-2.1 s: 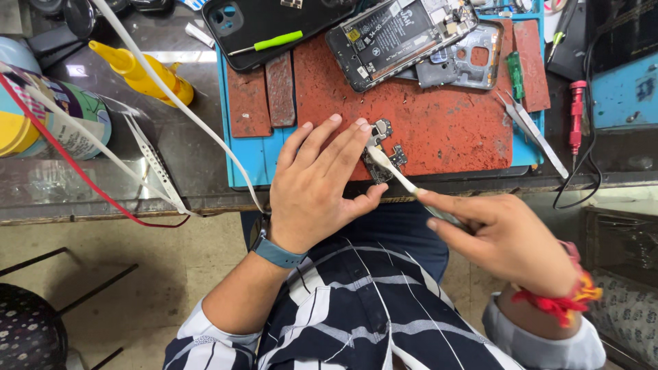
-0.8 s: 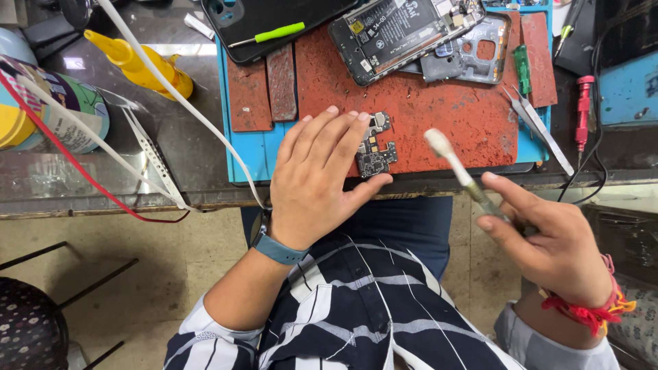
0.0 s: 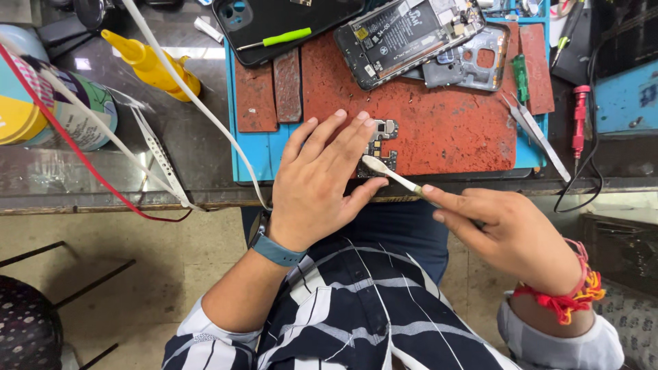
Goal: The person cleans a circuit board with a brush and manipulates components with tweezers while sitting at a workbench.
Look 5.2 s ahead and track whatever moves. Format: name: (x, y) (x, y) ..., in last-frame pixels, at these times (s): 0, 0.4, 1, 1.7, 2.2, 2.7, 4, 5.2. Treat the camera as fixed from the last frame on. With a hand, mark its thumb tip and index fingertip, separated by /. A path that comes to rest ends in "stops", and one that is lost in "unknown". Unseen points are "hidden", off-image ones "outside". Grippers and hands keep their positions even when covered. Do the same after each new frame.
white toothbrush with green handle: (414, 188) (432, 203) (415, 197) (411, 187) (417, 197) (412, 186) (408, 182) (424, 165)
small phone circuit board: (378, 149) (378, 150) (377, 149) (376, 150) (378, 149) (376, 148) (378, 149) (381, 136)
left hand: (384, 180)/(371, 121) (386, 183)/(370, 122) (391, 181)/(364, 118) (389, 178)/(365, 120) (391, 179)/(365, 119) (390, 179)/(365, 121) (391, 180)/(366, 121) (359, 163)/(343, 95)
right hand: (443, 224)/(425, 187) (454, 240)/(446, 194) (433, 240)/(417, 191) (422, 236)/(412, 184) (429, 241)/(416, 190) (427, 231)/(414, 185) (423, 225)/(412, 179) (448, 191)/(436, 166)

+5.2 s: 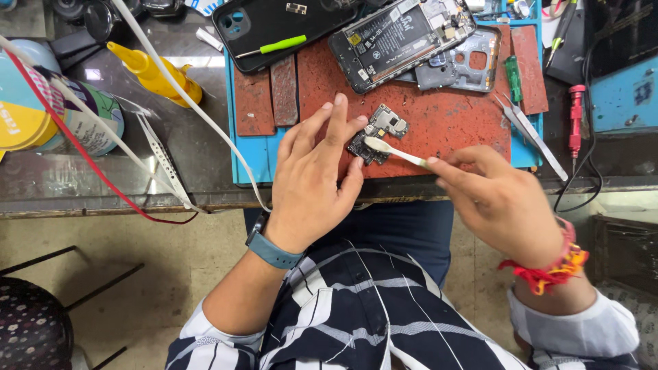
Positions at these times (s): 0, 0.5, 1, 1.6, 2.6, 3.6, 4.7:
white toothbrush with green handle: (421, 162) (408, 160) (418, 164) (409, 159) (411, 167) stops
left hand: (356, 161)/(339, 94) (384, 170)/(326, 83) (383, 165)/(333, 88) (376, 168)/(355, 107) (354, 179)/(355, 153) stops
right hand: (445, 187)/(433, 163) (435, 196)/(417, 165) (439, 194)/(418, 159) (436, 193)/(416, 158) (435, 200)/(415, 164) (435, 205)/(415, 168) (434, 199)/(413, 164)

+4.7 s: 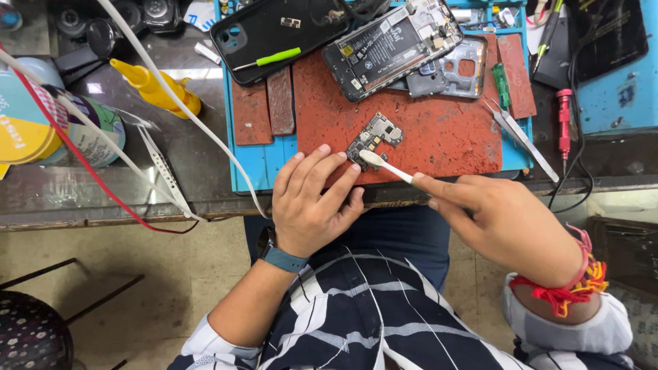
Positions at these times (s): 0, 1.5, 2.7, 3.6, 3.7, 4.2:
white toothbrush with green handle: (409, 179) (398, 185) (391, 179) (408, 184) (408, 184) (402, 176)
right hand: (433, 208)/(412, 175) (424, 218)/(403, 184) (415, 210)/(396, 178) (433, 215)/(412, 182) (434, 214)/(414, 183) (428, 206)/(408, 174)

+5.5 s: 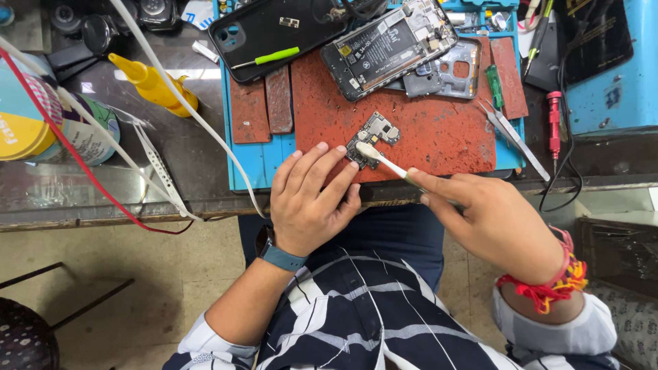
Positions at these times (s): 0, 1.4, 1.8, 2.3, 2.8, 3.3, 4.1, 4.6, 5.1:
white toothbrush with green handle: (403, 174) (396, 168) (383, 162) (410, 180) (422, 191) stops
right hand: (428, 205)/(409, 172) (421, 196)/(403, 165) (409, 191)/(390, 161) (432, 211)/(414, 178) (444, 222)/(427, 189) stops

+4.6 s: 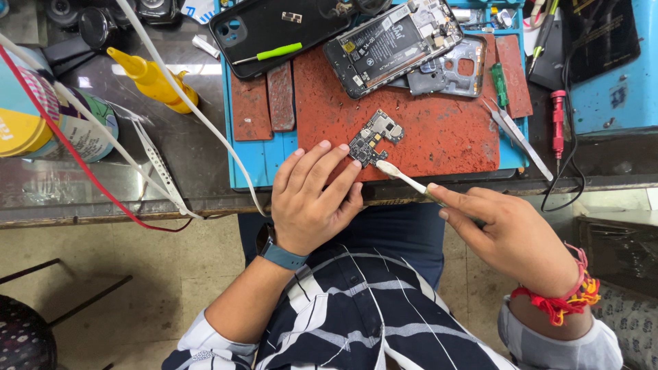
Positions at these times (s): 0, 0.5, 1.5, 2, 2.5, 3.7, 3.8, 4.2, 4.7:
white toothbrush with green handle: (424, 190) (420, 189) (395, 176) (415, 185) (410, 180) (412, 176) (402, 171) (414, 178) (409, 171)
right hand: (445, 220)/(428, 187) (443, 219)/(426, 187) (420, 204)/(402, 172) (437, 214)/(421, 182) (434, 208)/(416, 176) (437, 203)/(415, 170) (429, 199)/(409, 166) (437, 207)/(418, 172) (434, 200)/(416, 167)

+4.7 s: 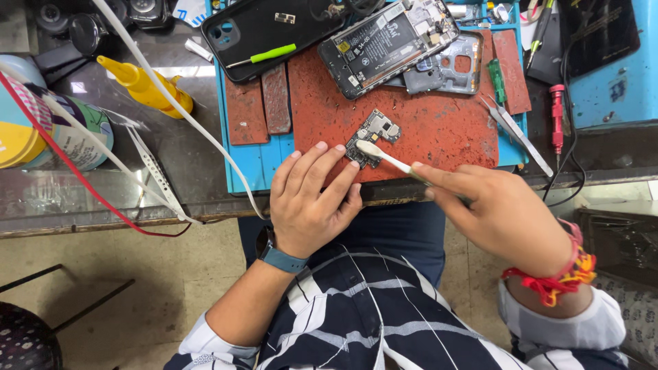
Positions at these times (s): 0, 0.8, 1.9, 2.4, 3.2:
white toothbrush with green handle: (407, 170) (413, 161) (396, 152) (413, 179) (412, 188)
left hand: (354, 182)/(353, 162) (356, 182)/(355, 163) (365, 201)/(371, 187) (370, 177)/(355, 130) (375, 176)/(355, 127)
right hand: (433, 198)/(414, 166) (436, 191)/(422, 158) (407, 177)/(408, 142) (433, 213)/(419, 177) (430, 221)/(412, 184)

